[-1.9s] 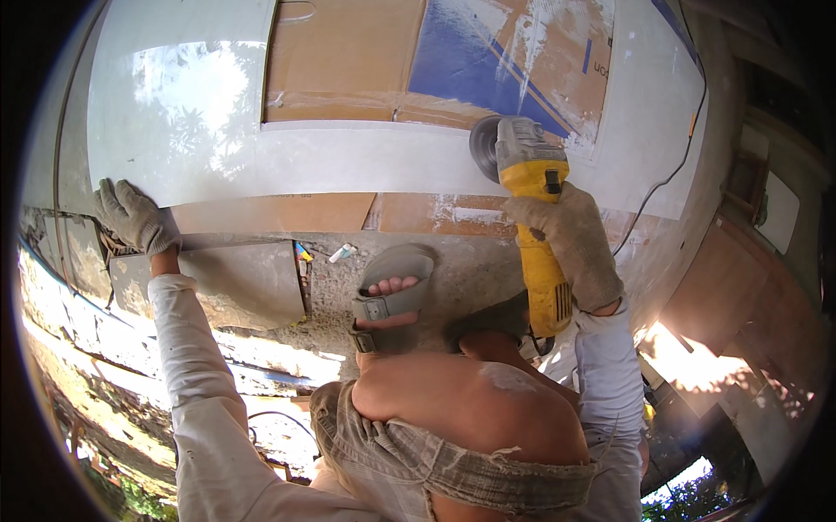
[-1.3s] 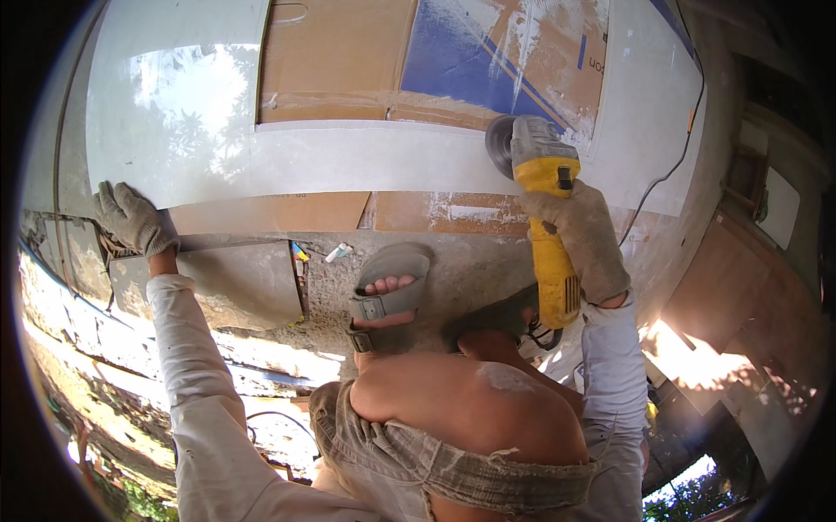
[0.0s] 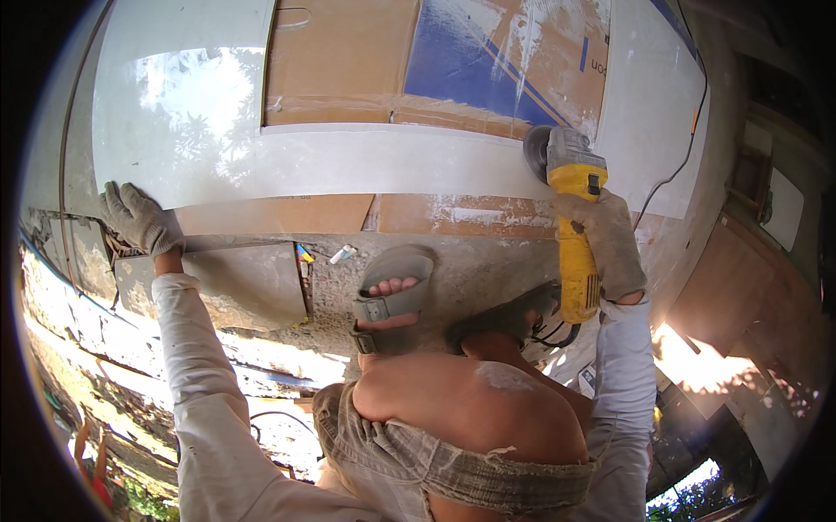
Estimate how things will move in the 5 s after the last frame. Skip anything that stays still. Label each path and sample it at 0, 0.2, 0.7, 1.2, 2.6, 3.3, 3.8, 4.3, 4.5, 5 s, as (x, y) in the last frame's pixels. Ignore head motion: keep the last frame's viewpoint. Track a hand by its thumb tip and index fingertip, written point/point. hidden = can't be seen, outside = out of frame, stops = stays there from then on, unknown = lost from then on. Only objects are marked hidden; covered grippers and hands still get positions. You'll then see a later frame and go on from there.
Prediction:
yellow angle grinder: (575, 191) (558, 193) (511, 182) (515, 185) (521, 187) (530, 187) (548, 187) (525, 186) (518, 185) (529, 187)
right hand: (560, 199)/(559, 199) (542, 201)/(542, 198) (485, 199)/(499, 197) (489, 198)/(503, 198) (498, 198)/(507, 199) (508, 199)/(515, 198) (528, 199)/(532, 197) (506, 200)/(508, 198) (495, 199)/(501, 196) (510, 201)/(514, 201)

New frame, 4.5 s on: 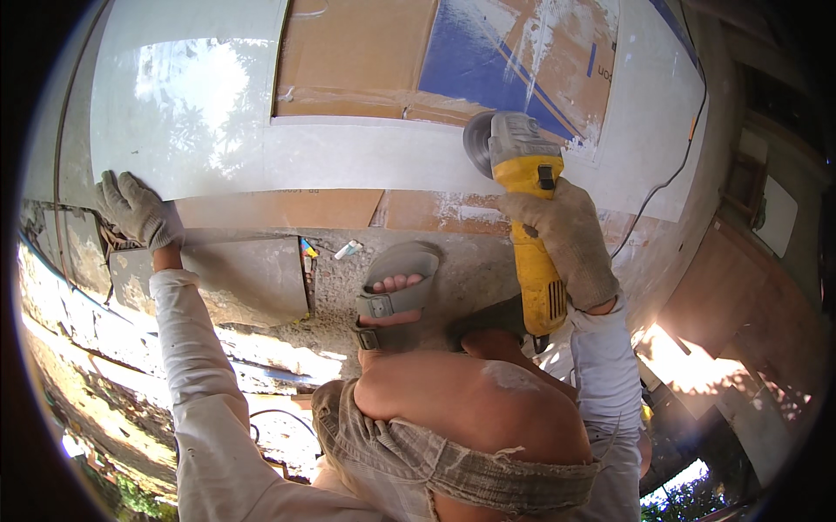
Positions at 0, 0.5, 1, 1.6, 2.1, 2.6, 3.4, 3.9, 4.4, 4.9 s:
yellow angle grinder: (528, 185) (538, 188) (535, 187) (513, 185) (535, 188) (540, 188) (507, 182) (522, 185) (540, 186) (560, 190)
right hand: (505, 199)/(510, 195) (520, 201)/(522, 201) (514, 199)/(518, 198) (486, 208)/(494, 200) (512, 199)/(516, 198) (523, 198)/(522, 199) (486, 200)/(486, 200) (497, 201)/(503, 199) (518, 194)/(523, 195) (543, 200)/(542, 200)

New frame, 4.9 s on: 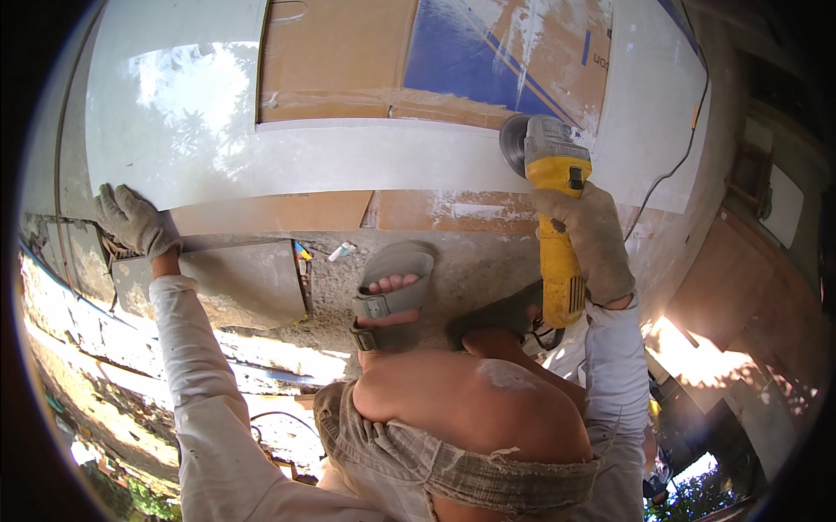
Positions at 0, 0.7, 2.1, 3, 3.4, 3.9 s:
yellow angle grinder: (556, 184) (559, 187) (550, 187) (555, 186) (536, 184) (550, 185)
right hand: (538, 195)/(538, 195) (547, 193)/(543, 197) (532, 197)/(534, 197) (534, 200)/(535, 198) (519, 195)/(522, 195) (532, 196)/(535, 197)

